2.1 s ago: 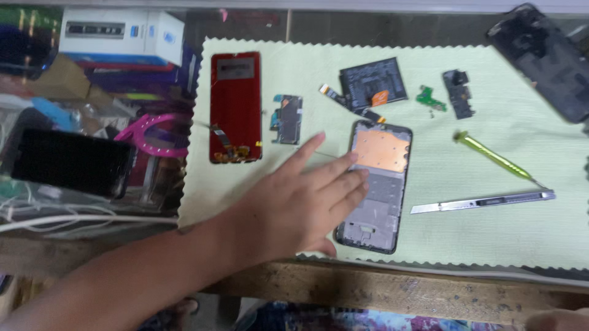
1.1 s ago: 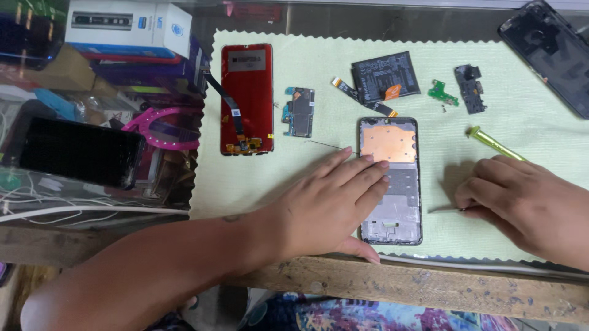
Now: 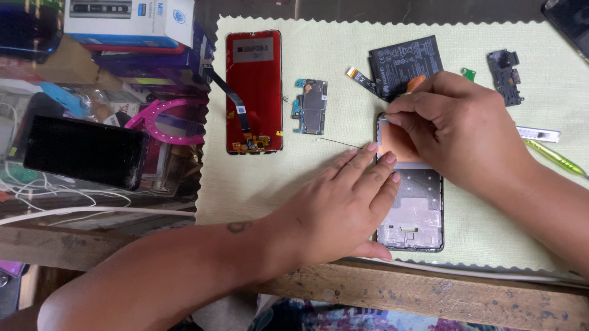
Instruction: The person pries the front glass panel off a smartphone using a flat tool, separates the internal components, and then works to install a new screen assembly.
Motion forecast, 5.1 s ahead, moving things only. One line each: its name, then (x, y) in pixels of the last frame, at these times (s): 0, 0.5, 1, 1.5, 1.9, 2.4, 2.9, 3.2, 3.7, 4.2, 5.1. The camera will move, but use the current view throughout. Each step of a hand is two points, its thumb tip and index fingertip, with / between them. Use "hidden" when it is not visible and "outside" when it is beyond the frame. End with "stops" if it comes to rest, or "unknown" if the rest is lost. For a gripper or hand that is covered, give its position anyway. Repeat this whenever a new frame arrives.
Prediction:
silver utility knife: (529, 134) (528, 135) (529, 126) (526, 122) (527, 131) (531, 132) (529, 130) (530, 134) (528, 127) (525, 128) (515, 122)
right hand: (398, 116)/(396, 106) (399, 114)/(395, 104) (393, 125)/(394, 111) (395, 132)/(391, 118) (394, 131)/(393, 114) (395, 132)/(397, 115) (394, 133)/(395, 117) (397, 129)/(395, 114) (399, 136)/(395, 120) (394, 132)/(394, 116) (403, 148)/(389, 124)

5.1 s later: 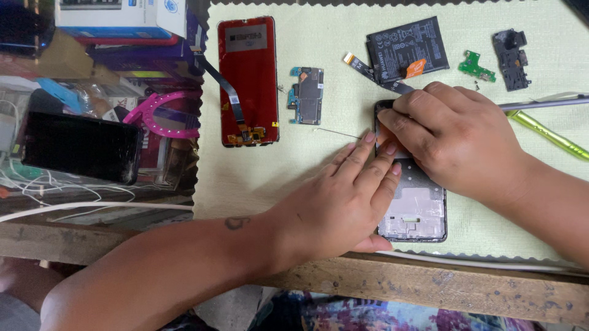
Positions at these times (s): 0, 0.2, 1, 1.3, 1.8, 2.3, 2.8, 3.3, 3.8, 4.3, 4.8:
silver utility knife: (520, 105) (520, 105) (542, 111) (541, 109) (538, 102) (541, 113) (539, 112) (539, 101) (537, 108) (537, 107) (538, 102)
right hand: (400, 136)/(386, 111) (403, 138)/(386, 113) (398, 114)/(397, 100) (397, 114)/(395, 101) (400, 114)/(391, 102) (402, 114)/(397, 101) (399, 114)/(396, 103) (397, 119)/(393, 104) (398, 118)/(395, 105) (396, 117)/(392, 103) (394, 125)/(394, 108)

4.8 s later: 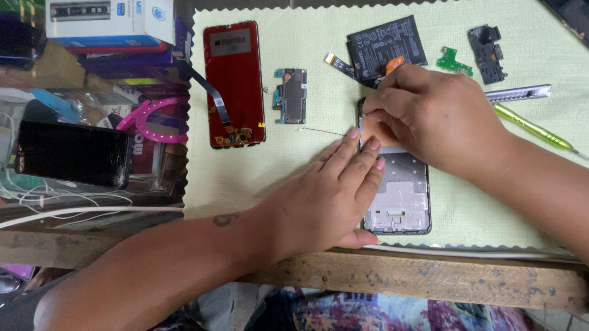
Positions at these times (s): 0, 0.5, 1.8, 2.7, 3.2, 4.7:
silver utility knife: (506, 95) (493, 85) (479, 88) (518, 76) (478, 84) (506, 86)
right hand: (375, 123)/(374, 106) (381, 126)/(369, 96) (388, 129)/(381, 116) (402, 126)/(388, 107) (375, 134)/(364, 111) (389, 110)/(381, 51)

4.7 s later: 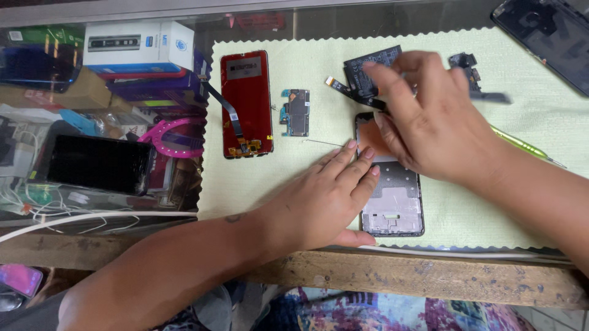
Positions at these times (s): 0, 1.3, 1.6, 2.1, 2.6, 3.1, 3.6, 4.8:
silver utility knife: (481, 97) (474, 100) (474, 114) (472, 127) (470, 131) (468, 135) (481, 128) (486, 110)
right hand: (381, 120)/(372, 68) (379, 147)/(366, 129) (374, 147)/(364, 130) (376, 144)/(363, 124) (376, 140)/(363, 125) (371, 138)/(363, 125) (377, 142)/(367, 125) (377, 128)/(366, 117)

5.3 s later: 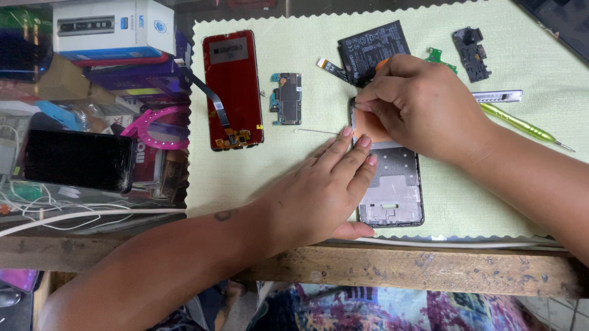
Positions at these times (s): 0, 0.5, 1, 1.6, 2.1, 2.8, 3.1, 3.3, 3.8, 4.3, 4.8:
phone mid-frame with copper patch: (387, 162) (387, 161) (385, 161) (387, 161) (387, 162) (385, 160) (385, 161) (385, 163) (386, 158) (399, 161) (382, 156)
silver utility knife: (490, 97) (491, 86) (488, 82) (490, 89) (491, 92) (485, 82) (484, 77) (504, 95) (433, 86) (510, 157) (445, 169)
left hand: (370, 243)/(366, 158) (369, 239)/(366, 159) (369, 243)/(366, 160) (371, 240)/(367, 157) (370, 240)/(365, 159) (368, 241)/(365, 158) (368, 241)/(363, 160) (370, 243)/(368, 158) (355, 222)/(339, 122) (350, 215)/(334, 138) (317, 89)/(335, 70)
right hand: (373, 109)/(364, 99) (375, 113)/(362, 102) (372, 115)/(362, 107) (375, 111)/(364, 103) (375, 111)/(365, 102) (369, 115)/(360, 107) (370, 119)/(363, 109) (378, 109)/(373, 89) (410, 118)/(402, 78) (420, 122)/(414, 114) (461, 137)/(400, 132)

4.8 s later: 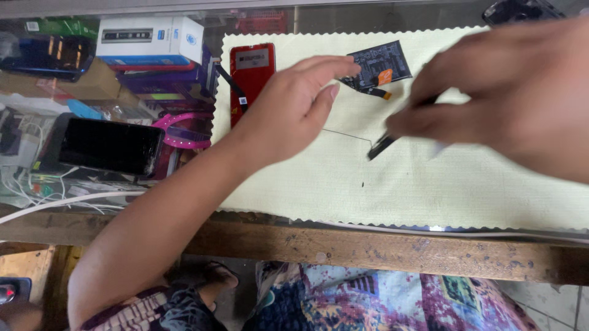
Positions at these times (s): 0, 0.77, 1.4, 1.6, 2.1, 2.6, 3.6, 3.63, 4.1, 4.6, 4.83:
phone mid-frame with copper patch: (391, 136) (347, 137) (351, 155) stops
silver utility knife: (442, 145) (470, 113) (487, 93) (481, 99) (469, 104) (470, 105) (467, 103) (468, 101) (479, 103) (476, 83) (465, 77)
left hand: (335, 87)/(350, 75) (347, 111)/(346, 52) (364, 112)/(368, 82) (358, 115)/(368, 83) stops
right hand: (454, 121)/(407, 115) (409, 109)/(399, 65) (387, 107)/(378, 99) (380, 108)/(379, 98) (371, 118)/(372, 103) (371, 117)/(372, 100) (373, 115)/(374, 101) (372, 116)/(374, 101) (370, 115)/(377, 101) (450, 91)/(449, 80) (455, 91)/(456, 81)

